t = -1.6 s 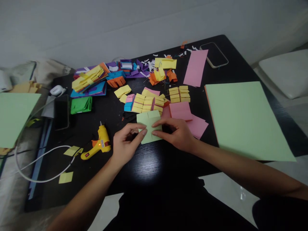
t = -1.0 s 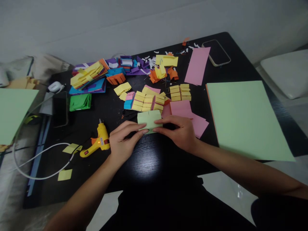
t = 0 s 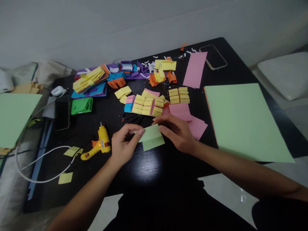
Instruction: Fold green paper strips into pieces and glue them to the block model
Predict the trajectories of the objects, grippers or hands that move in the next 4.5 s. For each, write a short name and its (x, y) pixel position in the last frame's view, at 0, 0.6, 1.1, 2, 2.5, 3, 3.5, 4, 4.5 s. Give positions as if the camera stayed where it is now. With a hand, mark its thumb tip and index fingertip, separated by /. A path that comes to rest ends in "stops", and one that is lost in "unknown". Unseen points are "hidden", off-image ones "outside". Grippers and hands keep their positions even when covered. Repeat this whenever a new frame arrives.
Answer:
small folded light green paper: (152, 137) (152, 143) (153, 144) (156, 143) (156, 142) (156, 144) (156, 141) (154, 141) (152, 133)
left hand: (142, 131)/(142, 131) (148, 133)/(148, 135) (147, 132)/(148, 135) (145, 132)/(145, 135) (145, 131)/(148, 130) (148, 135)/(148, 131) (142, 127)/(145, 128) (146, 131)/(147, 132) (150, 133)/(149, 129)
right hand: (157, 128)/(153, 122) (156, 131)/(149, 131) (152, 131)/(153, 132) (151, 133)/(153, 134) (151, 131)/(153, 132) (151, 130)/(152, 134) (152, 129)/(152, 131) (152, 128)/(151, 132) (155, 121)/(153, 124)

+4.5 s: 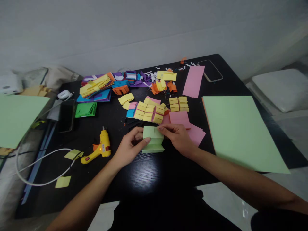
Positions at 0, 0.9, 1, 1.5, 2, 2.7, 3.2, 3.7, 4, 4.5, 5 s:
small folded light green paper: (153, 139) (155, 145) (155, 146) (153, 143) (151, 140) (153, 141) (148, 138) (149, 132) (150, 132) (147, 131) (151, 137)
left hand: (151, 139)/(150, 135) (144, 140)/(144, 141) (150, 143)/(145, 145) (151, 142)/(146, 137) (147, 136)/(144, 137) (149, 139)/(147, 137) (137, 133)/(146, 133) (138, 135)/(137, 125) (143, 136)/(145, 134) (142, 131)/(140, 130) (145, 134)/(136, 129)
right hand: (156, 127)/(154, 130) (155, 135)/(156, 135) (154, 136)/(156, 137) (152, 141)/(155, 135) (150, 147)/(152, 130) (154, 135)/(155, 134) (160, 132)/(154, 129) (153, 139)/(155, 127) (157, 133)/(155, 131) (155, 132)/(159, 129) (157, 135)/(152, 135)

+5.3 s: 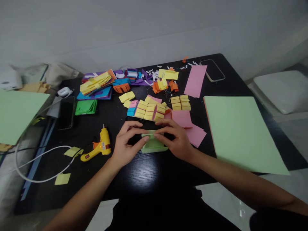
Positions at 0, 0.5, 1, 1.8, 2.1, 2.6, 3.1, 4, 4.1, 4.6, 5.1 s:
small folded light green paper: (153, 141) (153, 149) (149, 147) (155, 139) (151, 134) (149, 136) (155, 140) (154, 142) (153, 142) (152, 142) (153, 145)
left hand: (147, 136)/(147, 133) (151, 141)/(153, 141) (147, 137)/(147, 139) (140, 131)/(140, 133) (142, 132)/(142, 137) (143, 132)/(143, 139) (152, 139)/(147, 137) (143, 135)/(145, 135) (143, 136)/(145, 136) (144, 136)/(147, 138) (145, 134)/(147, 135)
right hand: (155, 135)/(154, 134) (154, 140)/(154, 140) (157, 137)/(158, 138) (158, 130)/(158, 132) (159, 129)/(158, 130) (155, 134)/(155, 130) (153, 141)/(152, 135) (157, 133)/(151, 130) (156, 134)/(151, 131) (159, 136)/(152, 136) (152, 139)/(150, 134)

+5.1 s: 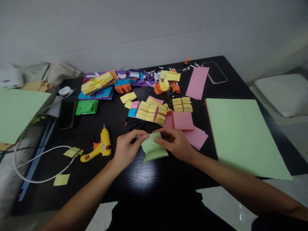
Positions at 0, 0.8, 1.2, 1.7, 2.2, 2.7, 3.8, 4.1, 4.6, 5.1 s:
small folded light green paper: (154, 146) (157, 153) (156, 147) (153, 141) (158, 140) (153, 142) (152, 143) (152, 143) (151, 145) (152, 146)
left hand: (146, 135)/(148, 136) (150, 139)/(152, 139) (147, 136)/(148, 137) (144, 131)/(146, 132) (143, 133)/(147, 129) (146, 140)/(153, 135) (150, 147)/(153, 129) (150, 146)/(153, 130) (149, 142)/(152, 134) (148, 140)/(149, 138)
right hand: (153, 140)/(151, 135) (154, 137)/(153, 138) (156, 134)/(154, 134) (161, 129)/(153, 126) (161, 134)/(155, 129) (165, 133)/(157, 131) (157, 137)/(152, 125) (156, 138)/(152, 127) (156, 138)/(153, 133) (156, 138)/(154, 133)

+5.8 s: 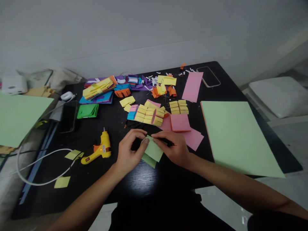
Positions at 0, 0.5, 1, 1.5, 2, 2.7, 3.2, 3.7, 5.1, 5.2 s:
small folded light green paper: (152, 151) (155, 153) (155, 153) (155, 154) (154, 153) (156, 148) (154, 151) (154, 149) (147, 142) (147, 143)
left hand: (147, 139)/(146, 140) (148, 142)/(152, 138) (149, 142)/(150, 139) (149, 142)/(150, 141) (148, 141)/(149, 140) (147, 144)/(152, 129) (152, 142)/(153, 141) (152, 141)/(152, 143) (144, 135)/(142, 131) (145, 136)/(142, 136)
right hand: (155, 139)/(150, 138) (153, 140)/(151, 137) (151, 142)/(152, 137) (152, 140)/(152, 138) (157, 138)/(151, 135) (154, 139)/(154, 136) (154, 143)/(152, 139) (155, 141)/(155, 138) (156, 135)/(154, 132) (156, 134)/(154, 132)

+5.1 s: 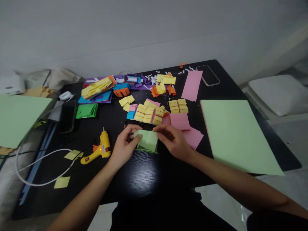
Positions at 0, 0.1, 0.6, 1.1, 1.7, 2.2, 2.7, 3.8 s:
small folded light green paper: (147, 141) (147, 143) (152, 147) (147, 149) (149, 145) (152, 146) (149, 145) (144, 148)
left hand: (143, 134)/(142, 131) (144, 136)/(141, 135) (148, 142)/(150, 140) (142, 136)/(144, 135) (143, 135)/(143, 135) (149, 139)/(149, 137) (147, 137)/(147, 137) (146, 138)/(146, 137)
right hand: (156, 135)/(153, 131) (155, 133)/(154, 131) (153, 135)/(151, 134) (149, 151)/(146, 135) (156, 143)/(147, 138) (154, 138)/(152, 138) (157, 134)/(152, 137) (154, 145)/(148, 135)

